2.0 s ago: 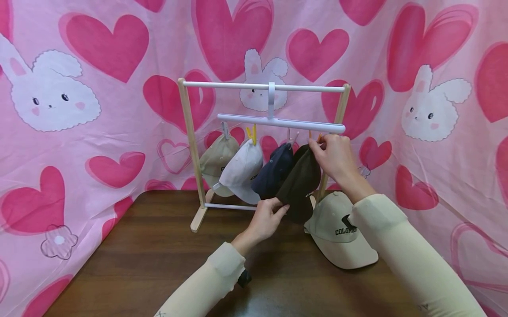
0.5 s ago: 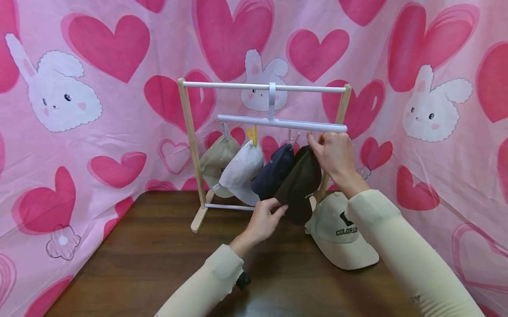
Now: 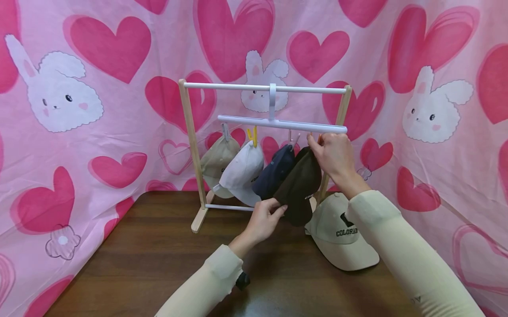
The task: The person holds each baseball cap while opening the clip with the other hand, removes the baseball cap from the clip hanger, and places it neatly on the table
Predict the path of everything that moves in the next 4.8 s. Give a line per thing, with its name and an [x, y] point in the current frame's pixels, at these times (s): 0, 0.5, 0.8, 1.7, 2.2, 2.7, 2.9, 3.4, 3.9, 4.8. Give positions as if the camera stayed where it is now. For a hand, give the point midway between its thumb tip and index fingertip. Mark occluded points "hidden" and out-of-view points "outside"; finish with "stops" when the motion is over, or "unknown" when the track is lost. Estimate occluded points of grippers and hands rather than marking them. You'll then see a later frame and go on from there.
brown baseball cap: [300, 185] [299, 186] [298, 186] [296, 192] [296, 193] [295, 193] [295, 194] [295, 194] [294, 195] [293, 198]
left hand: [289, 209] [288, 208] [287, 209] [283, 212] [282, 213] [283, 214] [282, 215] [281, 216] [281, 215] [279, 219]

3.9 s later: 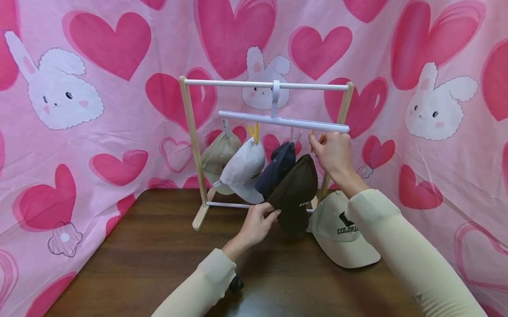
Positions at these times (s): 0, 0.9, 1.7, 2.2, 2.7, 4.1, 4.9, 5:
brown baseball cap: [295, 193] [294, 196] [296, 201] [296, 203] [299, 206] [301, 220] [305, 229] [306, 232]
left hand: [282, 213] [280, 217] [281, 220] [283, 222] [283, 225] [285, 233] [289, 242] [289, 244]
right hand: [313, 141] [317, 137] [319, 137] stops

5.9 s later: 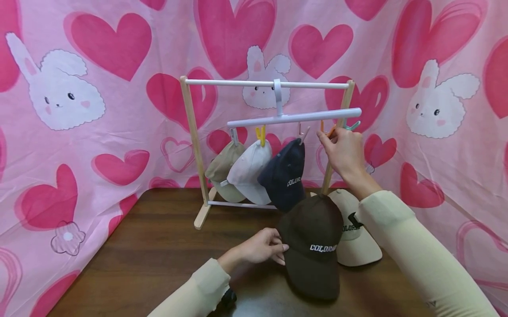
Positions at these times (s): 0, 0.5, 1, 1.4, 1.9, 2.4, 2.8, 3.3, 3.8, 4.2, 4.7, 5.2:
brown baseball cap: [311, 245] [311, 252] [308, 257] stops
left hand: [286, 252] [286, 261] [279, 260] [278, 244] [273, 225] [271, 209] [272, 204] [275, 196] [275, 193] [275, 192] [275, 194] [272, 199]
right hand: [322, 136] [322, 137] [322, 136] [322, 137] [322, 137] [321, 138] [321, 137] [321, 138] [321, 137] [321, 138] [318, 143] [311, 140]

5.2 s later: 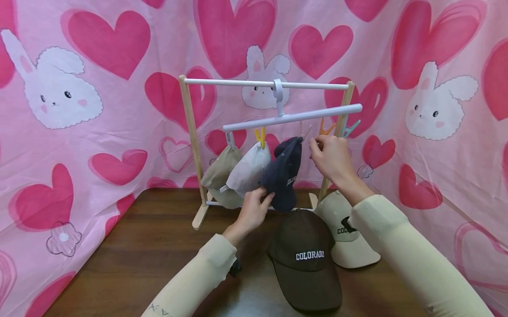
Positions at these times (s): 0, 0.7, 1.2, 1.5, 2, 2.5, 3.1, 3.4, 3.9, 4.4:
navy baseball cap: [283, 174] [281, 175] [282, 176] [283, 176] [282, 177] [278, 178] [276, 178] stops
white clip hanger: [291, 118] [288, 119] [288, 119] [287, 119] [285, 120] [280, 121] stops
left hand: [271, 199] [275, 196] [277, 197] [278, 198] [276, 199] [269, 201] [262, 201] [260, 200] stops
right hand: [311, 141] [298, 136] [298, 134] [298, 133] stops

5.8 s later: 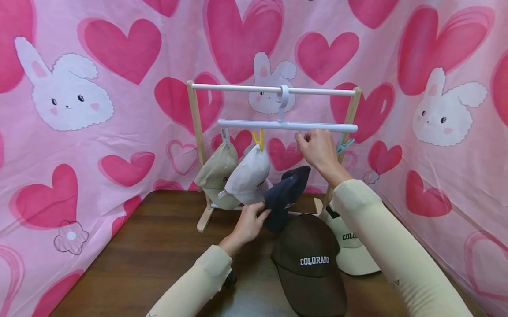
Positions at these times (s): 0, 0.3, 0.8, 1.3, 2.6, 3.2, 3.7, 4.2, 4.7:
navy baseball cap: [285, 196] [289, 199] [289, 199] [291, 198] [292, 198] [296, 202] stops
left hand: [269, 215] [273, 217] [272, 217] [273, 215] [274, 217] [275, 217] [265, 218] [249, 212] [249, 204]

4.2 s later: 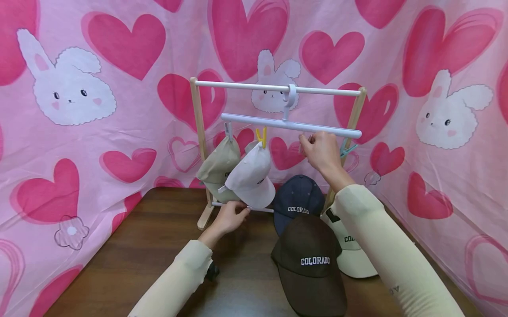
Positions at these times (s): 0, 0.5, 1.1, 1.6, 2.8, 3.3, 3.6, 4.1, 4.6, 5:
white baseball cap: [252, 178] [253, 177] [257, 176] [258, 176] [261, 179] stops
white clip hanger: [290, 125] [290, 125] [293, 125] [294, 126] [301, 124] stops
left hand: [250, 211] [251, 202] [251, 197] [253, 198] [254, 203] stops
right hand: [304, 143] [305, 142] [307, 143] [308, 143] [317, 137] [317, 135] [318, 135] [314, 143] [294, 140] [281, 143]

